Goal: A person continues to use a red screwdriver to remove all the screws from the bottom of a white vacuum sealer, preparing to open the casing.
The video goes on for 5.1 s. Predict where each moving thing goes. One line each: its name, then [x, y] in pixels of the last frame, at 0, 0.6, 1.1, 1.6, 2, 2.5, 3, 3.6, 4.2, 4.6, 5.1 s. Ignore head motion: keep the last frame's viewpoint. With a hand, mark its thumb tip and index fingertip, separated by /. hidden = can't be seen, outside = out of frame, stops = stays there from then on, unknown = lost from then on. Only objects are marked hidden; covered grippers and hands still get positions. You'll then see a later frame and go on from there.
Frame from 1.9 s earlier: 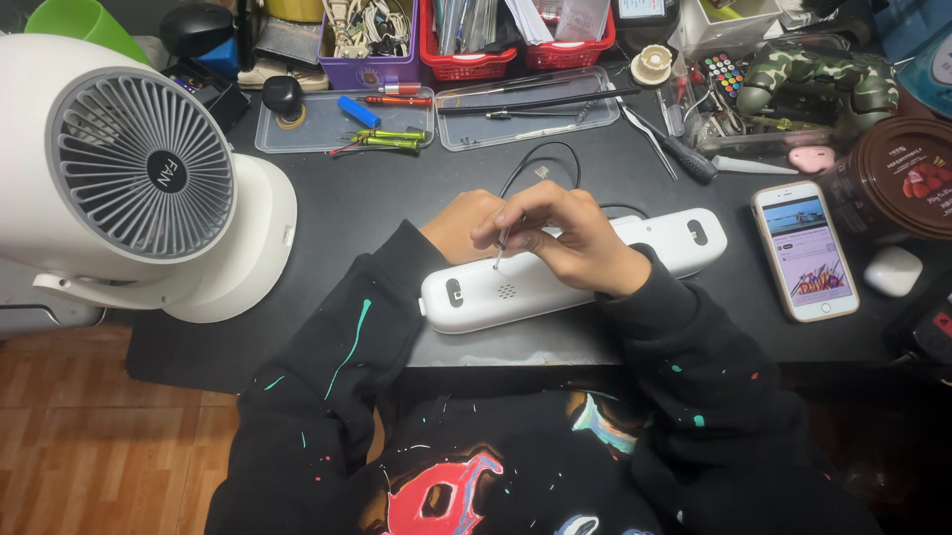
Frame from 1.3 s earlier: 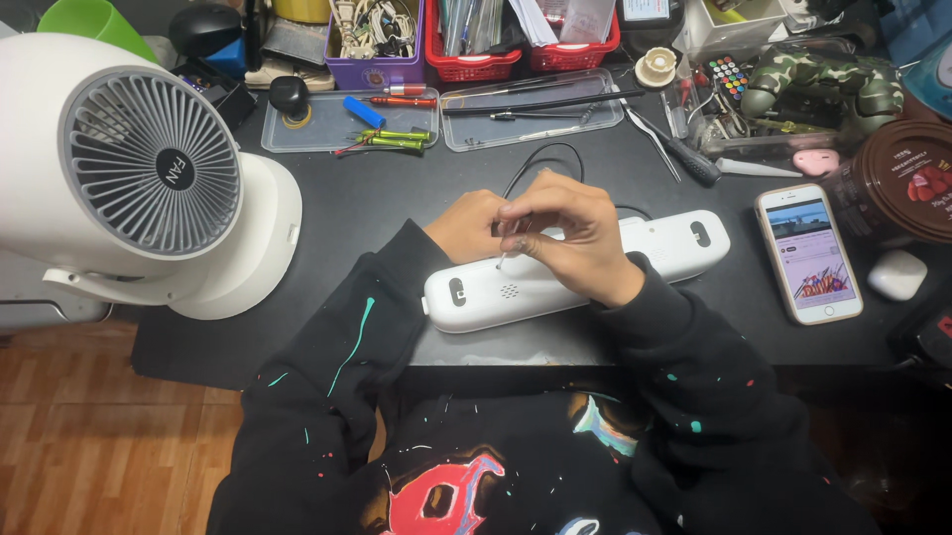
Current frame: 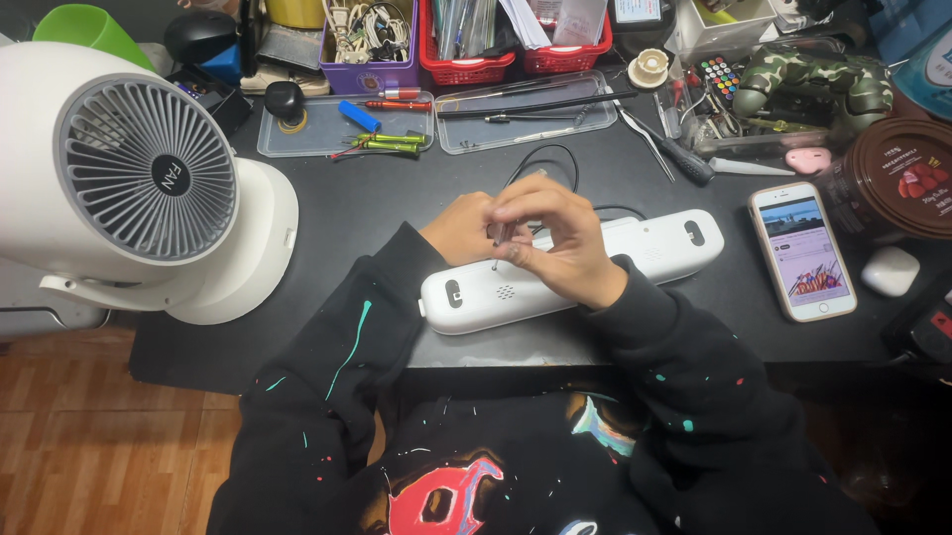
right hand: [491, 243]/[494, 212] [496, 239]/[501, 207] [500, 231]/[500, 194] [502, 228]/[499, 194] [496, 239]/[499, 197] [508, 235]/[501, 200] [495, 239]/[497, 202] [515, 230]/[505, 192] [500, 234]/[506, 182] [510, 227]/[502, 185] [496, 237]/[502, 186]

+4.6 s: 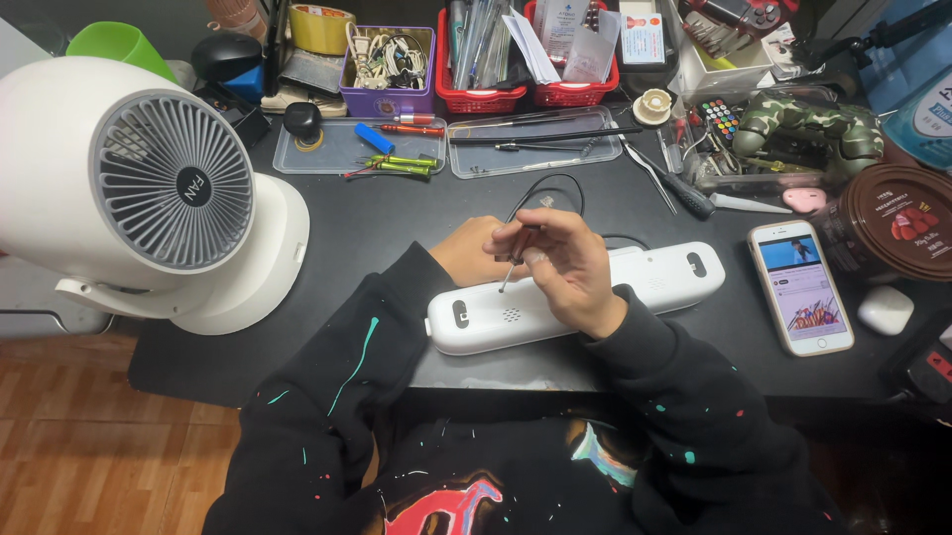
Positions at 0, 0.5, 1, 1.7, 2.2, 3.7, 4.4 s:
right hand: [522, 251]/[516, 211] [507, 261]/[515, 212] [523, 257]/[513, 218] [514, 258]/[518, 203] [518, 262]/[521, 215] [515, 255]/[535, 196] [519, 252]/[533, 205]

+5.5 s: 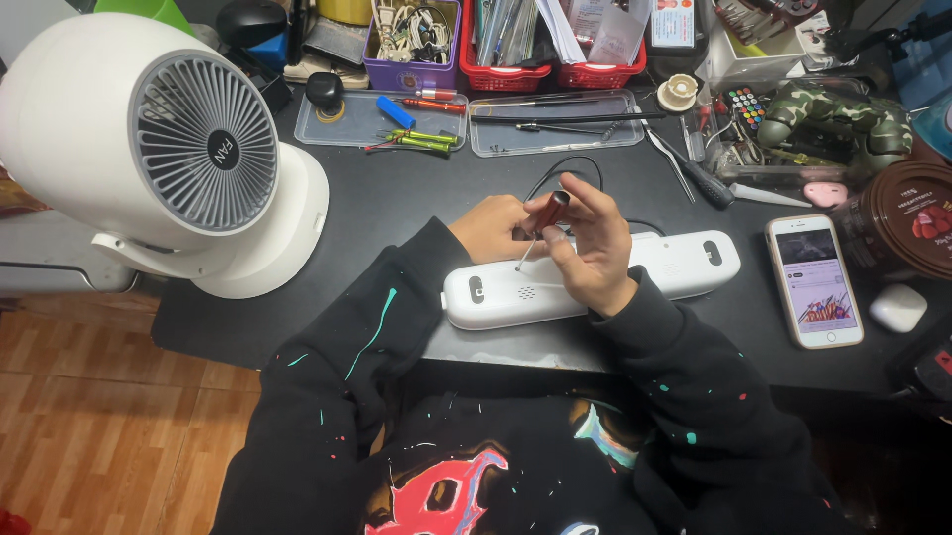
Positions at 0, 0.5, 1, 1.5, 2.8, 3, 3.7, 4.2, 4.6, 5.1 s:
red-handled screwdriver: [546, 220] [545, 226] [547, 224] [544, 222] [545, 222] [548, 218] [561, 215] [623, 176] [614, 175] [614, 172]
small metal screw: hidden hidden hidden hidden hidden hidden [519, 267] [556, 220] [548, 217] [551, 213]
left hand: [558, 245]/[528, 250] [554, 248]/[529, 251] [556, 245]/[530, 250] [555, 248]/[529, 252] [555, 247]/[526, 250] [557, 247]/[526, 252] [556, 245]/[538, 251] [551, 245]/[558, 228] [555, 232]/[557, 223] [555, 232]/[559, 217]
right hand: [548, 230]/[564, 175] [539, 233]/[559, 188] [555, 233]/[558, 187] [546, 235]/[565, 180] [542, 232]/[558, 183] [551, 231]/[560, 179] [577, 220]/[586, 172] [642, 179]/[673, 133] [627, 180]/[655, 135] [623, 180]/[651, 136]

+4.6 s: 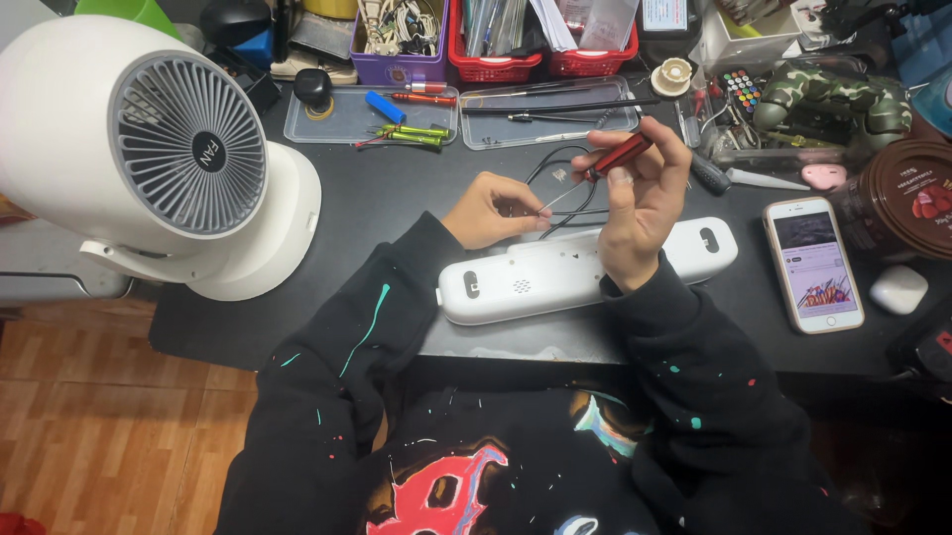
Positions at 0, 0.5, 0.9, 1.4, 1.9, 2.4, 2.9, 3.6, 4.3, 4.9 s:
red-handled screwdriver: [605, 165] [605, 162] [602, 164] [598, 166] [595, 167] [596, 167] [592, 169] [590, 169] [563, 192] [508, 249]
left hand: [549, 225]/[551, 215] [549, 224]/[553, 209] [549, 222]/[553, 207] [549, 215]/[555, 204] [534, 185]/[545, 178] [477, 140]/[480, 131] [474, 147]/[478, 143] [480, 149]/[487, 145] [487, 152]/[499, 145] [518, 190]/[527, 187]
right hand: [619, 170]/[646, 123] [615, 170]/[642, 124] [612, 171]/[637, 125] [609, 173]/[631, 130] [606, 175]/[627, 132] [601, 175]/[622, 130] [599, 177]/[619, 132] [596, 178]/[617, 133] [565, 200]/[587, 156] [503, 259]/[516, 223]

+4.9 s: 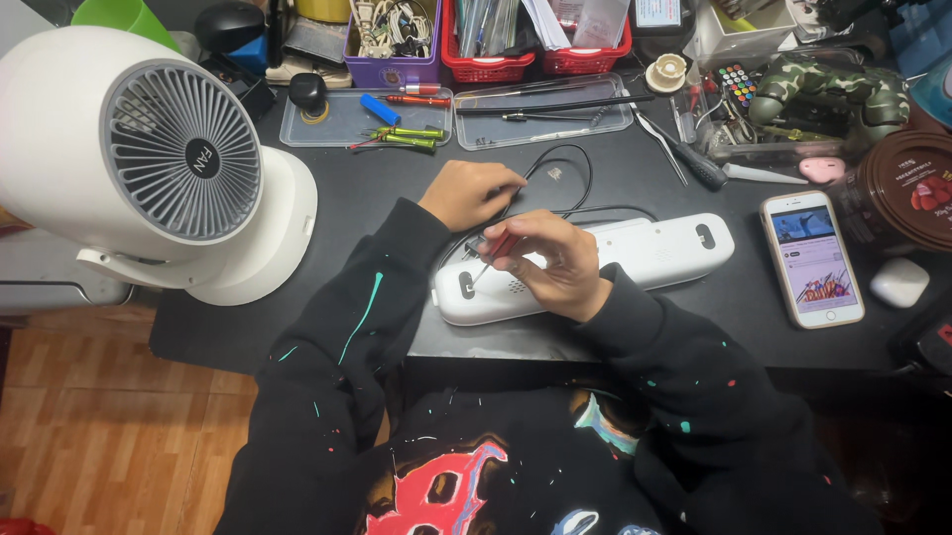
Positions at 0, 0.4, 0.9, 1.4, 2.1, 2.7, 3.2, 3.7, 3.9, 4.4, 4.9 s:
red-handled screwdriver: [498, 250] [497, 261] [490, 268] [485, 262] [480, 259] stops
left hand: [512, 190]/[520, 187] [512, 191]/[520, 188] [513, 192]/[519, 189] [522, 208]/[520, 195] [520, 213]/[514, 201] [516, 214]/[514, 200] [520, 215]/[514, 200] [516, 212]/[515, 200] [515, 210]/[514, 201] [528, 213]/[519, 200] [519, 214]/[518, 201]
right hand: [494, 260]/[506, 224] [483, 278]/[499, 243] [479, 290]/[489, 257] [467, 287]/[489, 238] [469, 275]/[476, 231] [471, 269]/[466, 222] [471, 266]/[465, 224] [472, 265]/[465, 225] [473, 265]/[465, 226] [477, 264]/[463, 232] [477, 265]/[467, 216]

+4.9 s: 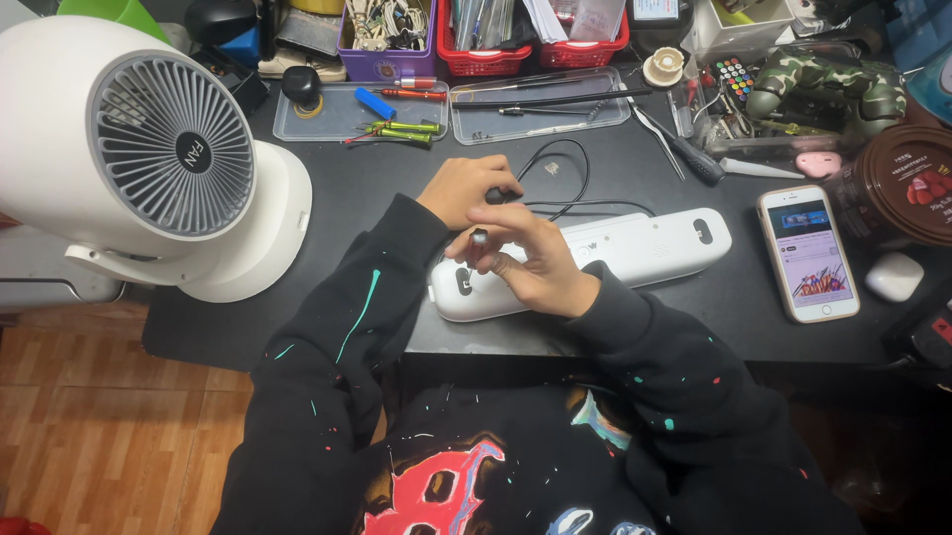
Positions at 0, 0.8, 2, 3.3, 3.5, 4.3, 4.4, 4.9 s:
right hand: [474, 260]/[464, 211] [472, 267]/[482, 233] [471, 265]/[474, 237] [473, 264]/[476, 233] [473, 263]/[476, 223] [479, 265]/[482, 232] [477, 265]/[480, 227] [494, 253]/[486, 227]

